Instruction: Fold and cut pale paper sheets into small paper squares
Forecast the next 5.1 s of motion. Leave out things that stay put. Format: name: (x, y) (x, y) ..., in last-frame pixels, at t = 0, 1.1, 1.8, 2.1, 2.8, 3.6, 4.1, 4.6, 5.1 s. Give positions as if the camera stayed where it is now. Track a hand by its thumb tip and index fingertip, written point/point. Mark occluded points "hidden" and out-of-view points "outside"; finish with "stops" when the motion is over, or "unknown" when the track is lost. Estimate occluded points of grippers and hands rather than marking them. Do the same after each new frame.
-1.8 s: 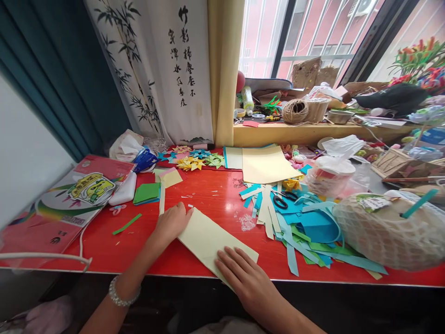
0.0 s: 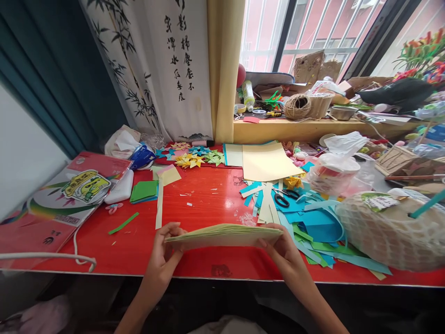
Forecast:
stack of pale yellow paper sheets: (224, 236) (226, 245) (222, 254) (221, 254) (220, 256) (219, 260) (221, 259) (247, 225) (247, 224)
left hand: (183, 241)/(177, 226) (171, 251)/(191, 235) (185, 264)/(195, 255) (184, 265)/(194, 251) (182, 263)/(192, 252) (178, 264)/(189, 250) (181, 265)/(190, 264) (167, 169)/(165, 168) (154, 165)/(156, 168)
right hand: (263, 239)/(260, 228) (262, 243)/(255, 235) (261, 253)/(254, 238) (257, 259)/(246, 243) (256, 262)/(243, 252) (255, 265)/(237, 258) (256, 259)/(257, 286) (272, 240)/(264, 239) (271, 237)/(273, 256)

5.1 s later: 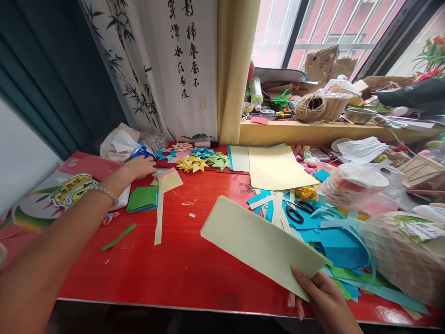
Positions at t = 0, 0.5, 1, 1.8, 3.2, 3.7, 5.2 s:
stack of pale yellow paper sheets: (259, 245) (260, 230) (253, 222) (219, 194) (251, 195) (252, 198) (229, 195)
red paper square: (143, 182) (206, 182) (217, 206) (196, 198) (220, 206) (220, 208) (205, 201)
left hand: (154, 169)/(155, 173) (195, 179)/(197, 178) (210, 201)/(207, 186) (194, 198)/(192, 190) (219, 204)/(218, 191) (218, 203)/(217, 200) (205, 202)/(202, 191)
right hand: (289, 265)/(291, 287) (285, 255)/(280, 253) (276, 240)/(269, 230) (246, 199)/(241, 194) (236, 209)/(234, 211) (235, 213)/(232, 216) (258, 196)/(253, 186)

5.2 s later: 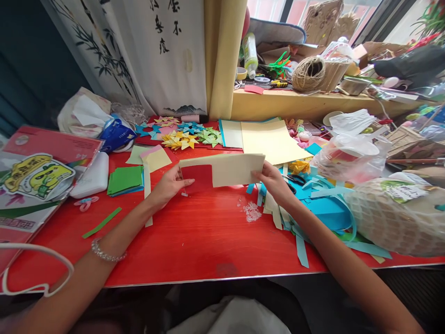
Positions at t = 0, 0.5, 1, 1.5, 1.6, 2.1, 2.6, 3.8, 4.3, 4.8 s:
stack of pale yellow paper sheets: (222, 171) (240, 168) (243, 172) (241, 175) (241, 174) (241, 172) (242, 172) (219, 169) (215, 175) (213, 166)
red paper square: (197, 178) (208, 182) (211, 186) (211, 186) (211, 186) (211, 186) (211, 187) (198, 179) (196, 182) (192, 176)
black-handled scissors: (292, 183) (292, 183) (292, 183) (292, 183) (292, 183) (292, 183) (292, 183) hidden hidden (296, 165)
left hand: (197, 180)/(193, 168) (207, 185)/(201, 175) (213, 190)/(208, 179) (213, 190)/(207, 179) (213, 190)/(207, 180) (212, 190)/(207, 182) (212, 190)/(207, 182) (205, 185)/(200, 185) (205, 187)/(202, 183) (200, 181)/(194, 180)
right hand: (253, 171)/(248, 160) (249, 191)/(227, 174) (223, 192)/(223, 195) (227, 190)/(222, 189) (227, 190)/(222, 190) (226, 191)/(223, 190) (227, 190)/(223, 192) (276, 182)/(271, 179) (304, 171)/(297, 169) (286, 169)/(284, 150)

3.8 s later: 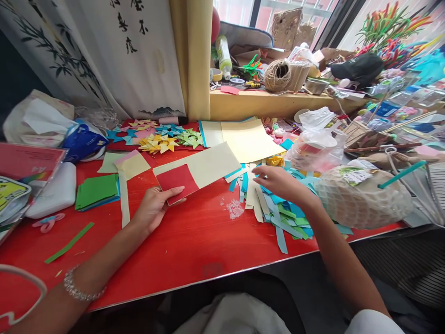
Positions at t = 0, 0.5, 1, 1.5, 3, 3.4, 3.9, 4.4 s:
stack of pale yellow paper sheets: (198, 171) (196, 177) (193, 168) (181, 158) (198, 163) (198, 164) stops
red paper square: (177, 183) (177, 186) (171, 180) (161, 174) (173, 181) (173, 181) (174, 182) (176, 184)
black-handled scissors: hidden hidden (262, 162) (211, 196) (207, 202) stops
left hand: (185, 188)/(181, 189) (185, 190)/(183, 186) (180, 184)/(174, 184) (172, 178)/(168, 180) (181, 186)/(177, 195) (181, 186)/(172, 200) (182, 187)/(176, 196) (184, 188)/(164, 206)
right hand: (255, 178)/(250, 176) (279, 166)/(273, 164) (260, 165)/(257, 148) (198, 200)/(211, 213) (195, 204)/(210, 215) (196, 206)/(212, 217) (195, 206)/(208, 216) (198, 206)/(207, 217)

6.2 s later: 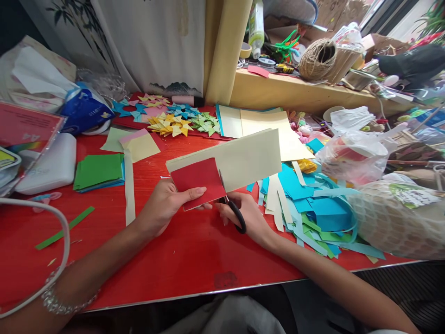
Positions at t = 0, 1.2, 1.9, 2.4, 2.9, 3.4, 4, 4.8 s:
stack of pale yellow paper sheets: (227, 166) (218, 174) (207, 169) (211, 170) (217, 176) stops
red paper square: (198, 183) (200, 186) (185, 175) (189, 177) (197, 184) (198, 187) stops
black-handled scissors: (232, 207) (232, 204) (244, 196) (239, 198) (233, 200) (232, 199) (231, 203) (231, 204)
left hand: (209, 188)/(205, 198) (210, 192)/(210, 200) (192, 181)/(185, 180) (195, 182)/(192, 183) (207, 190)/(206, 194) (210, 193)/(204, 202) stops
right hand: (219, 208)/(219, 214) (218, 206)/(225, 216) (230, 197)/(227, 215) (226, 204)/(223, 220) (216, 200)/(217, 222) (214, 197)/(219, 213) (212, 199)/(228, 218) (212, 200)/(230, 219)

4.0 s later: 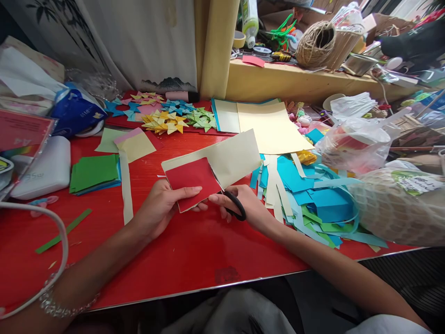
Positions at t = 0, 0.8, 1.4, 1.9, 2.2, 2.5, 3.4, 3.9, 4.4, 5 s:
stack of pale yellow paper sheets: (214, 167) (214, 169) (205, 167) (204, 166) (208, 166) (209, 166) (210, 168) (209, 170) (210, 170) (213, 170)
red paper square: (193, 184) (195, 185) (183, 175) (182, 175) (187, 179) (186, 180) (190, 183) (189, 184) (191, 186) (194, 188)
black-handled scissors: (228, 199) (228, 200) (242, 197) (223, 190) (221, 187) (219, 189) (221, 193) (221, 194) (220, 193) (222, 189)
left hand: (205, 187)/(204, 196) (206, 190)/(203, 198) (189, 181)/(187, 181) (186, 183)/(184, 182) (195, 186)/(191, 185) (196, 185)/(191, 189) (200, 188)/(199, 194) (200, 189)/(198, 193) (203, 191)/(201, 196) (206, 192)/(208, 201)
right hand: (208, 195)/(225, 214) (208, 196)/(228, 215) (226, 197)/(226, 217) (206, 184)/(210, 211) (203, 179)/(209, 206) (199, 180)/(210, 209) (204, 187)/(215, 209) (203, 186)/(214, 209) (201, 182)/(214, 205) (202, 179)/(213, 199)

